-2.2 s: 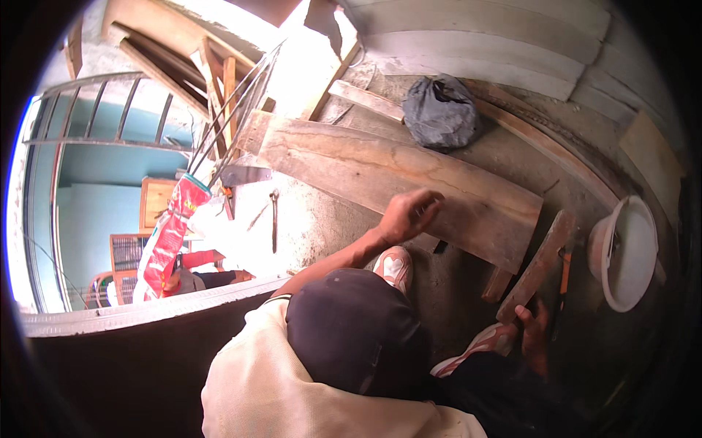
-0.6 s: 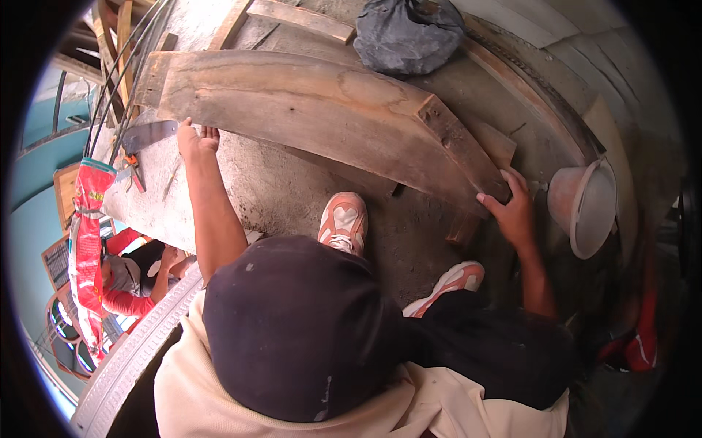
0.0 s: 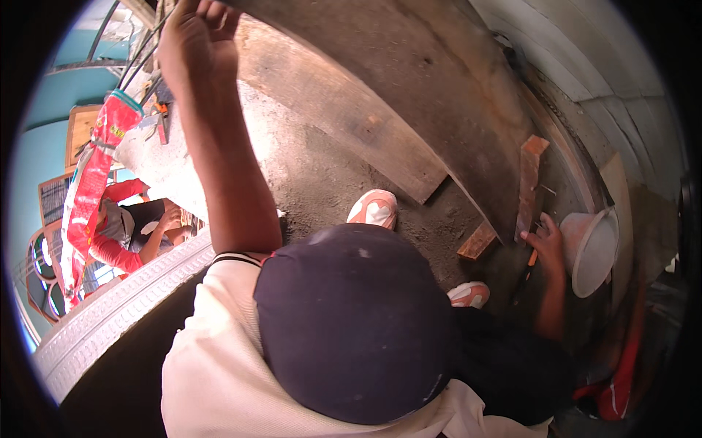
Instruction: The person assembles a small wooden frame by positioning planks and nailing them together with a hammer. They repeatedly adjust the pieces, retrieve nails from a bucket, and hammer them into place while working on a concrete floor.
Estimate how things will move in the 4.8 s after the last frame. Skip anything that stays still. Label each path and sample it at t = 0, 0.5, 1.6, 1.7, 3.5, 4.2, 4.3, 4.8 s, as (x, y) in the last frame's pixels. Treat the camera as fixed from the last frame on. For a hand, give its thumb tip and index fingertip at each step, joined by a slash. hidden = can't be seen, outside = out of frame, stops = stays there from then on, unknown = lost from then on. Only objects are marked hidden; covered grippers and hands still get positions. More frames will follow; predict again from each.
wide brown plank with wavy grain: (422, 77) (357, 51) (378, 114) (376, 114) (302, 59) stops
short reddish wooden block: (530, 188) (525, 179) (502, 185) (505, 186) hidden hidden hidden hidden
left hand: outside (240, 33)/(243, 40) (246, 84)/(248, 89) (245, 85)/(247, 90) (246, 53)/(224, 79) (262, 59)/(240, 84) (259, 58)/(238, 82) (249, 56)/(230, 81)
right hand: (525, 235)/(536, 213) (525, 230)/(536, 208) (513, 228)/(528, 214) (514, 229)/(527, 216) outside unknown

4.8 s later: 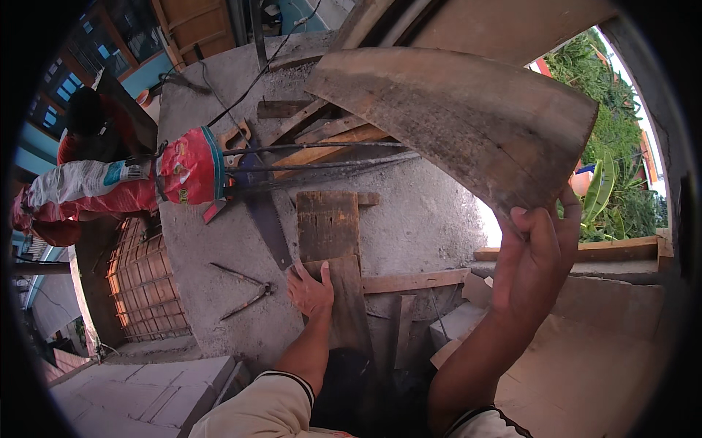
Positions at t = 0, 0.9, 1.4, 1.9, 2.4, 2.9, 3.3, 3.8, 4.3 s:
wide plank with a pale stripe: (466, 115) (380, 335) (363, 400) (347, 362) (343, 359) (350, 369) (345, 357) stops
short reddish wooden block: hidden hidden hidden (400, 426) (402, 424) outside outside stops
left hand: (324, 266)/(294, 260) (327, 283)/(348, 270) (332, 379)/(342, 372) (329, 371)/(334, 372) (326, 370)/(333, 371) (330, 384)/(339, 388) (324, 370)/(333, 369) (326, 372)/(333, 376) (325, 373)/(333, 377)
right hand: (528, 199)/(544, 171) (394, 414)/(400, 396) outside outside (384, 430)/(402, 429) outside outside stops

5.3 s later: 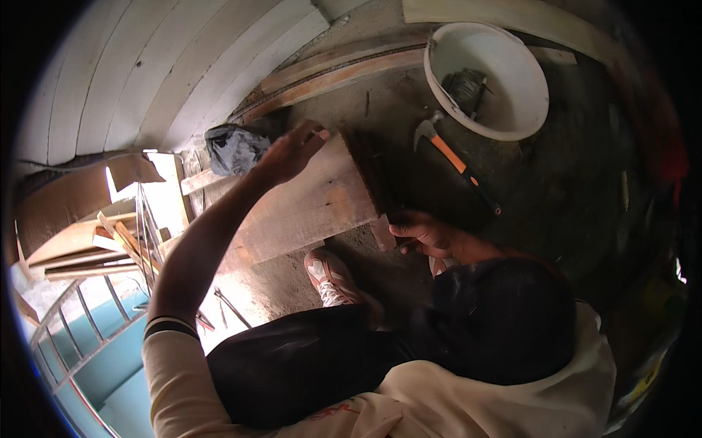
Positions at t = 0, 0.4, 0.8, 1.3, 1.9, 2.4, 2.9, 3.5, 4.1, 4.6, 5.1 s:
wide plank with a pale stripe: (283, 208) (273, 204) (277, 208) (287, 211) (288, 210) (294, 206) (295, 206) (295, 207) (293, 207) (298, 206) (275, 212)
short reddish wooden block: (371, 184) (383, 183) (378, 192) (373, 187) (373, 185) (374, 179) (379, 179) (377, 179) (378, 178) (379, 176) (359, 204)
left hand: (323, 138)/(316, 140) (313, 122)/(312, 130) (323, 127)/(321, 130) (328, 132)/(327, 134) (330, 133)/(330, 139) (338, 130)/(337, 135) (338, 129)/(336, 139) (337, 130)/(338, 132) (338, 130)/(337, 137) (337, 129)/(337, 137) (345, 135)/(343, 134)
right hand: (392, 227)/(384, 222) (391, 241)/(407, 207) (381, 255)/(398, 210) (377, 246)/(383, 201) (376, 247)/(379, 198) (381, 242)/(384, 195) (382, 242)/(384, 192) (383, 243)/(384, 196) (381, 238)/(384, 186) (394, 226)/(390, 193) (421, 191)/(424, 189)

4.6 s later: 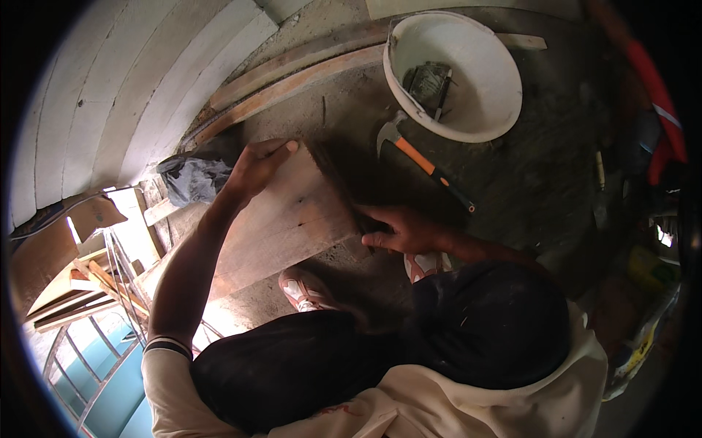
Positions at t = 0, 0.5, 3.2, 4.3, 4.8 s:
wide plank with a pale stripe: (263, 230) (248, 234) stops
short reddish wooden block: (343, 199) (356, 243) stops
claw hammer with orange and black handle: (417, 157) (417, 157) (420, 157) (390, 138) (355, 148)
small metal nail: hidden hidden (233, 125) (290, 151) (298, 152)
left hand: (294, 144)/(295, 151) (302, 150)/(300, 148) (243, 125)/(244, 118) (297, 156)/(295, 149) (301, 157)/(299, 148)
right hand: (365, 241)/(357, 205) (390, 202)/(392, 199) (441, 186)/(443, 166) (410, 177)/(406, 165) (383, 184)/(382, 154)

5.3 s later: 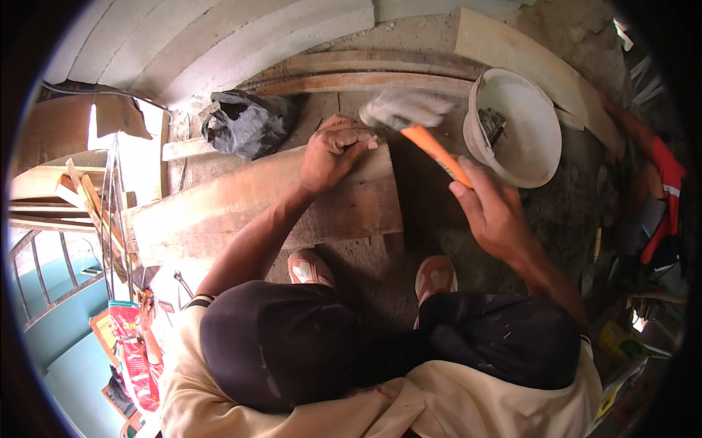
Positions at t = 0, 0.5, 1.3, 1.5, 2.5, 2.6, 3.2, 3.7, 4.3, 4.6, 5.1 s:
claw hammer with orange and black handle: (434, 151) (467, 141) (445, 157) (450, 155) (680, 211) (611, 186) (453, 137) (437, 153) (469, 146) (484, 172) (475, 175)
left hand: (370, 146)/(371, 140) (362, 134)/(363, 127) (357, 128)/(344, 138) (355, 126)/(343, 134) (362, 125)/(351, 128) (363, 125)/(352, 126) (361, 124)/(350, 130) (363, 125)/(352, 125) (373, 132)/(357, 133) (356, 136)/(346, 125) (251, 123)/(246, 115)
right hand: (457, 190)/(460, 158) (470, 181)/(469, 163) (453, 192)/(453, 180) (460, 192)/(464, 164) (588, 194)/(558, 189) (516, 197)/(507, 194) (460, 169)/(468, 161) (454, 183)/(465, 180) (471, 191)/(480, 191) (476, 206)/(475, 211) (468, 209)/(469, 208)

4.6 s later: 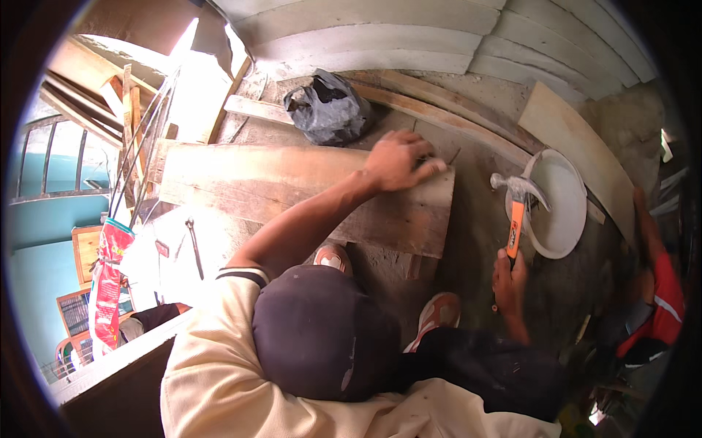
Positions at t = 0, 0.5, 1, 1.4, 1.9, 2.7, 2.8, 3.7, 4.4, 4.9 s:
claw hammer with orange and black handle: (516, 224) (508, 225) (507, 223) (505, 230) (499, 238) (492, 249) (506, 264) (479, 258) (472, 254) (481, 253)
small metal nail: hidden hidden hidden (290, 82) (413, 205) (434, 228) (436, 228) (413, 256) (413, 256) hidden
left hand: (428, 158)/(419, 146) (321, 110)/(319, 102) (301, 97)/(295, 98) (281, 84)/(281, 81) (410, 210)/(416, 204) (432, 235)/(435, 230) (433, 234)/(436, 230) (409, 260)/(432, 195) (404, 259)/(429, 195) (417, 264)/(424, 186)
right hand: (501, 251)/(498, 255) (495, 250)/(494, 251) (492, 252)/(493, 251) (493, 258)/(493, 258) (487, 269)/(488, 264) (505, 287)/(508, 268) (506, 288)/(511, 266) (475, 282)/(464, 285) (470, 280)/(462, 278) (491, 281)/(497, 263)

